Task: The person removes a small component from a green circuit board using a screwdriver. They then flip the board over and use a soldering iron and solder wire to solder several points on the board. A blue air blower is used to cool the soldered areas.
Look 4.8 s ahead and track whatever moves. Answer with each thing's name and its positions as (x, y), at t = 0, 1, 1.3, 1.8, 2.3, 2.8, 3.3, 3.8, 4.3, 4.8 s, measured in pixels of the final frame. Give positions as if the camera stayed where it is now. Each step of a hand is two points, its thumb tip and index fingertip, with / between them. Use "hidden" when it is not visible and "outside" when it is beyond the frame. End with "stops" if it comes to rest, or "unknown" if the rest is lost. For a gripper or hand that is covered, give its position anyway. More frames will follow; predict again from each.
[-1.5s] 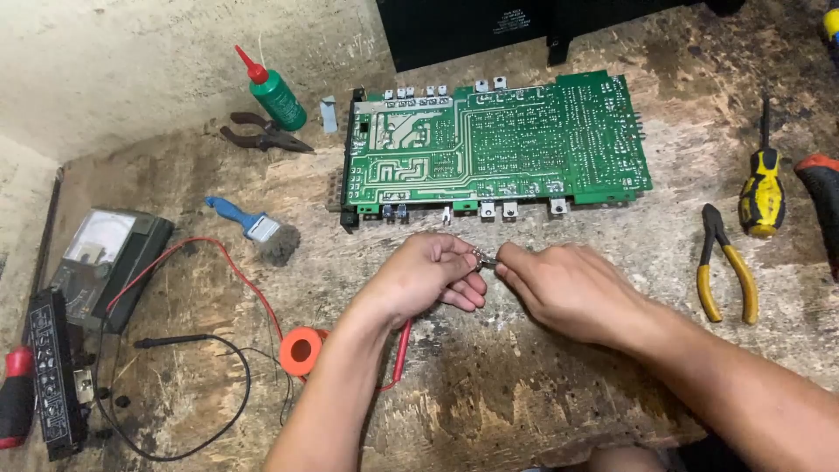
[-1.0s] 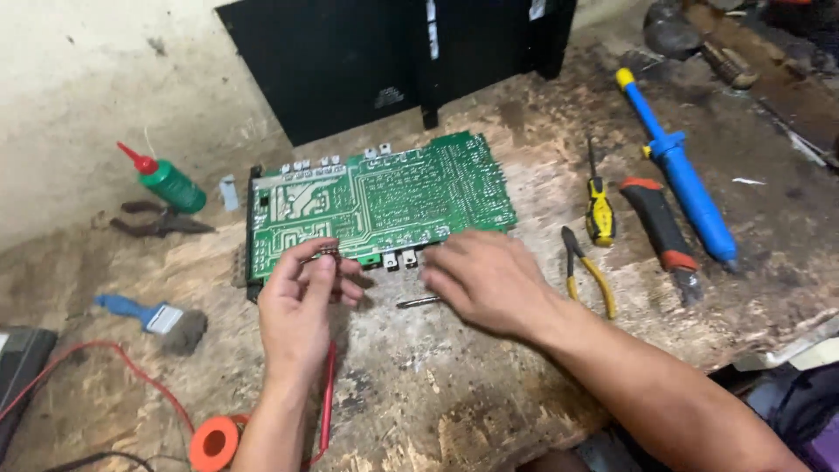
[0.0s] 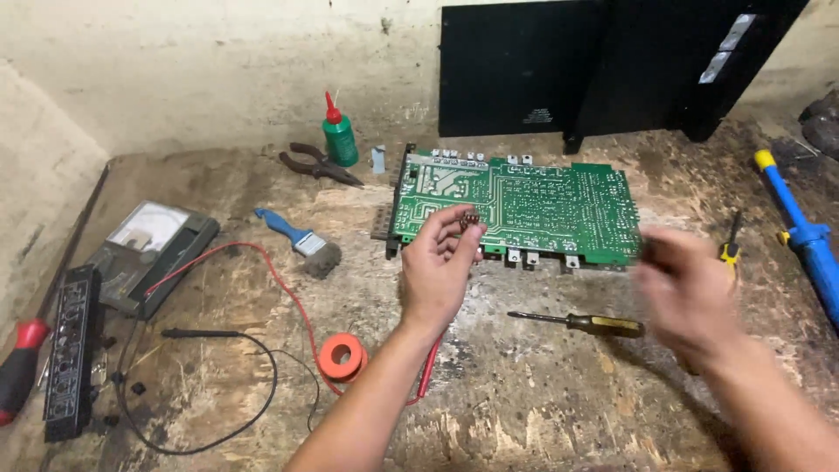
small metal potentiometer: (469, 219) (502, 242) (510, 242) (520, 248) (516, 245) (517, 241) (516, 241) (519, 244) stops
orange and black utility knife: hidden hidden hidden (596, 204) (541, 240) (544, 238) (544, 237) (548, 242) (551, 239) (566, 237)
left hand: (478, 230)/(469, 210) (504, 252)/(501, 234) (511, 253)/(508, 234) (524, 260)/(522, 243) (520, 257)/(516, 239) (517, 257)/(516, 232) (517, 256)/(519, 231) (523, 260)/(519, 237) (521, 259)/(516, 240) (527, 262)/(522, 241)
right hand: (638, 264)/(640, 285) (526, 251)/(521, 243) (536, 252)/(527, 242) (585, 207)/(584, 199) (536, 257)/(537, 234) (543, 248)/(538, 241) (535, 252)/(532, 243) (536, 254)/(536, 238) (537, 248)/(535, 237) (556, 245)/(550, 236)

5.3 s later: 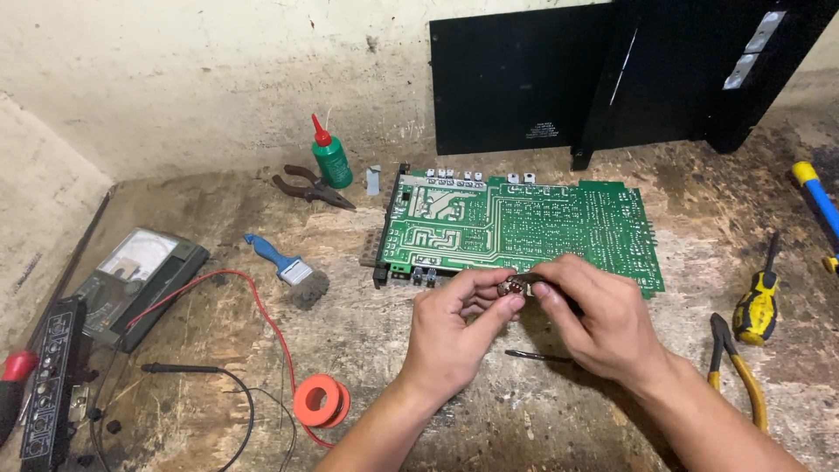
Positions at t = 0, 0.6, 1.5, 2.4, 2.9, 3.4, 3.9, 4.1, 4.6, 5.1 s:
small metal potentiometer: (514, 287) (518, 291) (515, 289) (514, 290) (514, 289) (512, 290) (505, 293) (506, 292) (500, 284) (495, 276)
orange and black utility knife: (548, 287) (551, 285) (550, 289) (550, 289) (548, 287) (558, 281) (557, 310) (555, 310) (557, 316) (561, 300)
left hand: (515, 304)/(513, 278) (522, 309)/(519, 282) (516, 309)/(513, 283) (518, 309)/(513, 282) (517, 306)/(514, 283) (518, 306)/(516, 282) (494, 298)/(496, 284) (494, 297)/(497, 285) (483, 287)/(484, 272) (495, 294)/(475, 277)
right hand: (538, 290)/(531, 278) (538, 289)/(533, 275) (540, 296)/(534, 282) (540, 296)/(536, 281) (542, 296)/(536, 282) (548, 288)/(544, 276) (532, 304)/(530, 292) (530, 307)/(529, 294) (532, 312)/(526, 302) (541, 299)/(539, 284)

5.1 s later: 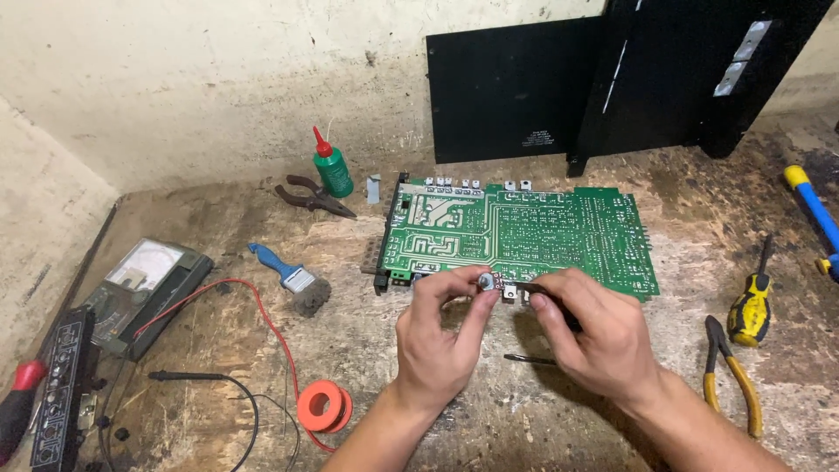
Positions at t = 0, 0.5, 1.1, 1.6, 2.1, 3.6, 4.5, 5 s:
small metal potentiometer: (489, 281) (503, 295) (508, 297) (501, 297) (509, 299) stops
orange and black utility knife: (553, 303) (548, 306) (547, 307) (550, 285) (550, 308) stops
left hand: (490, 298)/(470, 282) (499, 308)/(494, 293) (504, 312)/(499, 297) (502, 310)/(499, 309) stops

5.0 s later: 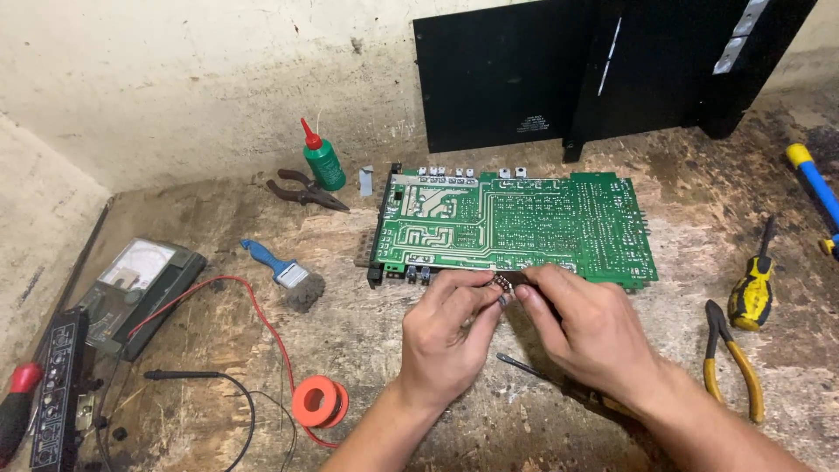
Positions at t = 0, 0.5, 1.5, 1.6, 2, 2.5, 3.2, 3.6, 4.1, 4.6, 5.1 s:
small metal potentiometer: (502, 288) (500, 287) (495, 284) (496, 285) (486, 274) (499, 275) (604, 222) (650, 198) (720, 160) (695, 162) (639, 182)
green circuit board: (513, 227) (513, 227) (513, 227) (513, 227) (513, 227) (513, 227) (513, 227) (514, 230) (517, 223) (509, 232) (530, 240)
orange and black utility knife: (537, 294) (535, 296) (537, 295) (538, 296) (644, 279) (777, 257) stops
left hand: (496, 304)/(496, 296) (494, 301)/(491, 293) (495, 297)/(484, 293) (495, 298)/(487, 296) (486, 287)/(480, 271) (491, 295)/(487, 258) (494, 295)/(489, 256) (480, 307)/(472, 260) (464, 276)/(466, 259) (478, 196)/(472, 181) (518, 157)/(516, 145)
right hand: (523, 294)/(524, 287) (522, 299)/(520, 289) (521, 297)/(522, 283) (521, 295)/(524, 280) (659, 216)/(657, 230) (510, 305)/(494, 259) (594, 214)/(585, 208) (658, 198)/(646, 212) (749, 163)/(715, 181) (730, 172)/(691, 175) (670, 189)/(642, 198)

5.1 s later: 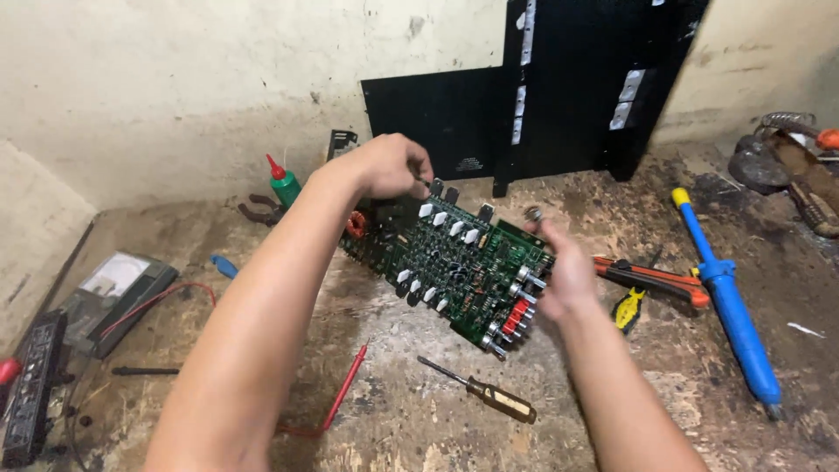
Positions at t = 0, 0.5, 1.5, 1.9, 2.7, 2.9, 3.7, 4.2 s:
small metal potentiometer: (534, 215) (525, 219) (479, 284) (475, 292) (473, 285) (473, 272) (489, 275) (506, 288)
green circuit board: (446, 260) (420, 254) (368, 293) (365, 294) (367, 292) (365, 290) (369, 291) (365, 266)
left hand: (430, 193)/(430, 184) (509, 316)/(482, 262) (426, 341)/(425, 323) (417, 334)/(423, 331) (440, 390)/(441, 350) (442, 388)/(437, 351) (445, 383)/(425, 360) (438, 359)/(416, 339)
right hand: (555, 221)/(537, 228) (546, 227)/(531, 237) (482, 287)/(483, 285) (469, 302)/(470, 293) (473, 296)/(473, 285) (472, 289)/(472, 269) (490, 287)/(491, 277) (471, 250)/(476, 248)

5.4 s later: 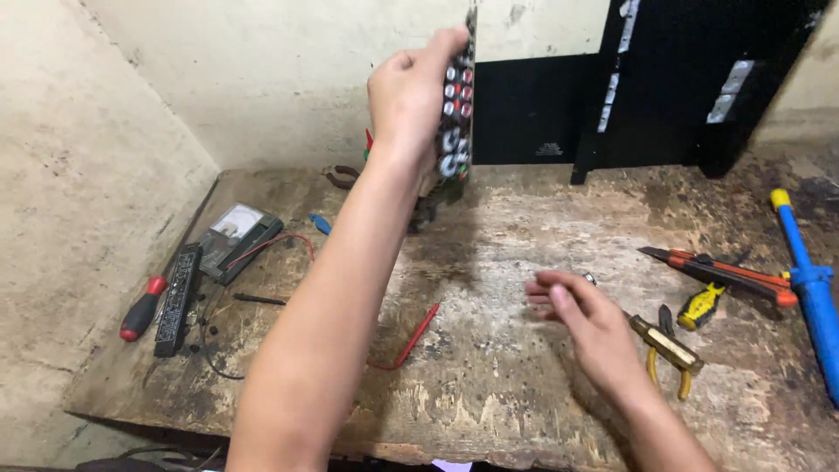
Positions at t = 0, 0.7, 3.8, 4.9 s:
green circuit board: (452, 125) (471, 197) (481, 265) (481, 265)
orange solder wire spool: (344, 322) (344, 322) (369, 280) (411, 330)
orange-handled soldering iron: hidden hidden (633, 232) (545, 305)
left hand: (463, 34)/(448, 69) (403, 163)/(408, 176) (374, 284)/(365, 257) (415, 323)/(416, 320)
right hand: (551, 293)/(534, 280) (546, 204)/(530, 199) (637, 277)/(635, 237) (562, 291)/(551, 294)

